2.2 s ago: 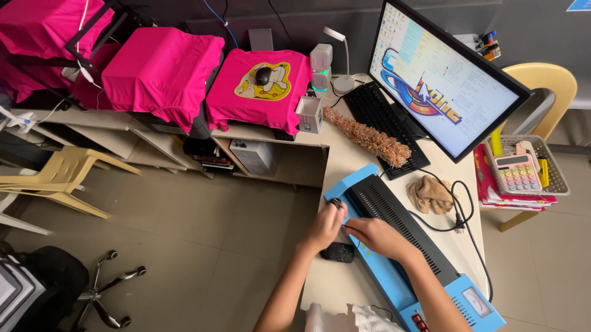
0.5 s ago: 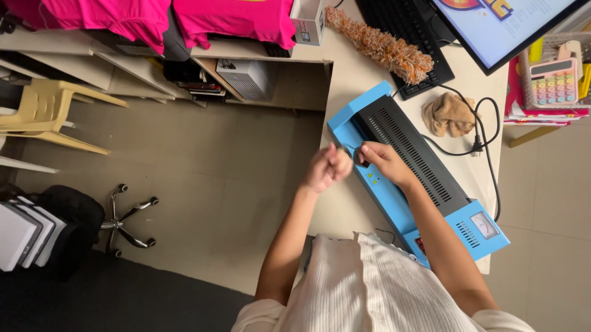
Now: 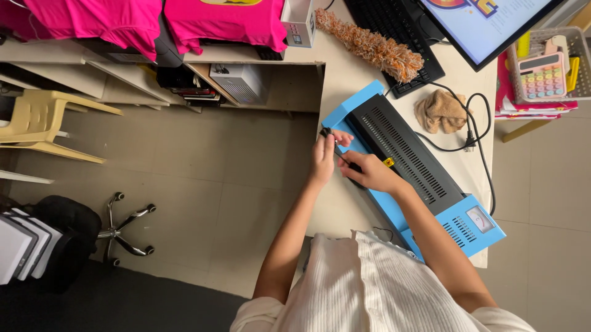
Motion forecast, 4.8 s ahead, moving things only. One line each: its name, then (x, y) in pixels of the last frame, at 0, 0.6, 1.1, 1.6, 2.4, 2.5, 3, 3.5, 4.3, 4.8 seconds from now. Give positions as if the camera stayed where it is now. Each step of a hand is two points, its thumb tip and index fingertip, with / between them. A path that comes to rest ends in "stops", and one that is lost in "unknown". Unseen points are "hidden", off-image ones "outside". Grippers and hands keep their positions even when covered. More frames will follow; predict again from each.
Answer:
black wired computer mouse: (356, 173) (366, 175) (375, 188) (375, 184) (370, 191) (368, 191) (358, 199) (358, 200) (354, 213) (358, 210)
thin black twist tie: (386, 231) (386, 231) (386, 231) (386, 231) (386, 231) (386, 231) (386, 231) (386, 231) (386, 231) (409, 213)
left hand: (329, 134)/(340, 138) (358, 153)/(350, 168) (353, 157)/(348, 180) (356, 166)/(358, 177) (359, 156)/(352, 167) (358, 154)/(350, 166) (361, 156)/(352, 169) (357, 166)/(350, 170) (341, 188)/(341, 188) (337, 189)/(339, 187)
right hand: (343, 170)/(342, 167) (356, 172)/(361, 156) (353, 173)/(352, 163) (357, 171)/(353, 162) (357, 168)/(356, 161) (357, 167)/(356, 163) (352, 180)/(349, 174) (350, 183)/(350, 180) (352, 190)/(354, 189) (381, 204)/(381, 199)

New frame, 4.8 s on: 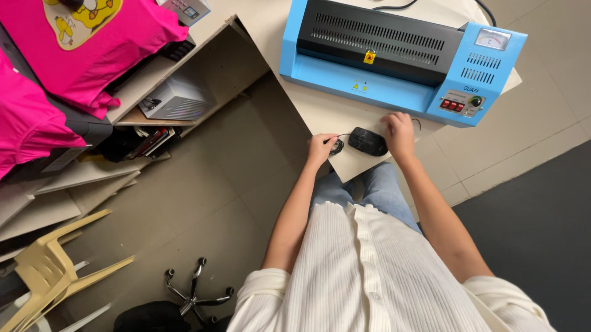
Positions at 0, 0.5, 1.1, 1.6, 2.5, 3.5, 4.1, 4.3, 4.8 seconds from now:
black wired computer mouse: (368, 142) (363, 136) (369, 137) (371, 134) (372, 137) (366, 152) (360, 154) (358, 154) (350, 148)
thin black twist tie: (416, 121) (389, 112) (331, 131) hidden hidden hidden hidden hidden hidden
right hand: (385, 124)/(381, 120) (393, 119)/(394, 116) (334, 132)/(334, 132) (334, 133)/(327, 124) (336, 130)/(333, 124) (336, 147)/(328, 131) (334, 141)/(332, 122) (335, 138)/(333, 121) (339, 127)/(338, 123)

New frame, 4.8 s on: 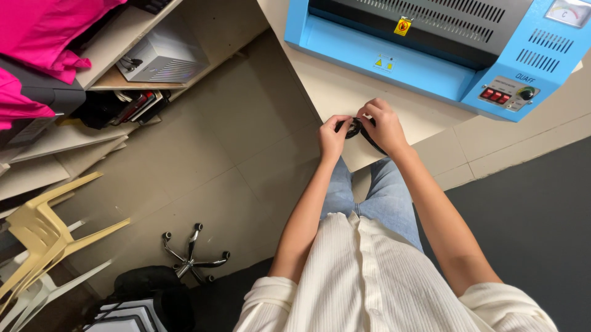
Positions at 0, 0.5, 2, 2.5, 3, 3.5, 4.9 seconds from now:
black wired computer mouse: (372, 141) (390, 134) (393, 135) (376, 143) (380, 145) (401, 140) hidden
right hand: (362, 118)/(361, 114) (360, 135)/(355, 132) (355, 136)/(358, 133) (370, 119)/(368, 118) (366, 116)/(362, 117) (364, 136)/(358, 135) (367, 121)/(370, 116)

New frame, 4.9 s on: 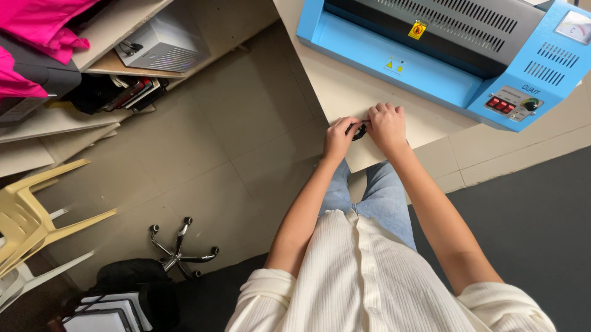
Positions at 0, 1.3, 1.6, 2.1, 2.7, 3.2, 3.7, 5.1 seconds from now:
black wired computer mouse: hidden (381, 150) (381, 152) (382, 153) (380, 148) (372, 139) hidden (399, 146)
right hand: (370, 122)/(373, 118) (367, 116)/(372, 115) (366, 124)/(363, 120) (365, 132)/(364, 128) (366, 122)/(367, 117) (363, 130)/(362, 127) (365, 137)/(357, 131) (363, 139)/(361, 136)

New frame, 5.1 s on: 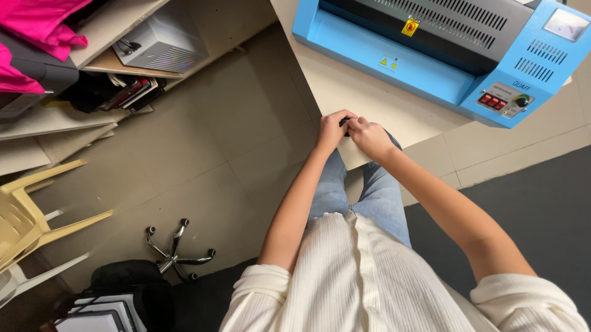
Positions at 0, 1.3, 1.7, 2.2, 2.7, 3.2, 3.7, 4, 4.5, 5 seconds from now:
black wired computer mouse: (392, 141) (392, 143) (378, 153) (384, 148) (392, 143) (393, 133) (397, 134) (398, 134) (394, 120) (393, 117)
thin black twist tie: hidden hidden hidden hidden (374, 115) (374, 102) (375, 101) (376, 100) (377, 99) hidden
left hand: (351, 121)/(355, 115) (352, 122)/(356, 116) (356, 119)/(356, 115) (359, 121)/(359, 116) (372, 116)/(369, 112) (374, 108)/(371, 105) (376, 106)/(378, 102) (384, 109)/(383, 106) (372, 100)/(373, 99) (373, 95)/(372, 92)
right hand: (357, 134)/(355, 131) (356, 136)/(354, 132) (361, 130)/(361, 125) (365, 117)/(367, 116) (380, 105)/(376, 107) (381, 100)/(380, 98) (385, 104)/(385, 100) (385, 103)/(383, 99) (383, 95)/(381, 96) (382, 99)/(384, 95)

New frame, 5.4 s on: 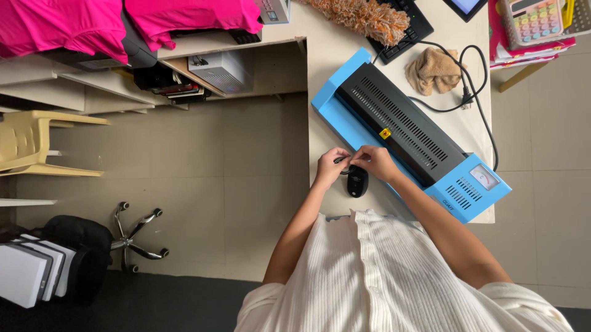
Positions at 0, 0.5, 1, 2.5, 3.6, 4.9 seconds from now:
right hand: (354, 162)/(355, 159) (355, 164)/(353, 161) (357, 163)/(355, 160) (356, 158)/(355, 154) (365, 150)/(361, 148) (366, 169)/(353, 162)

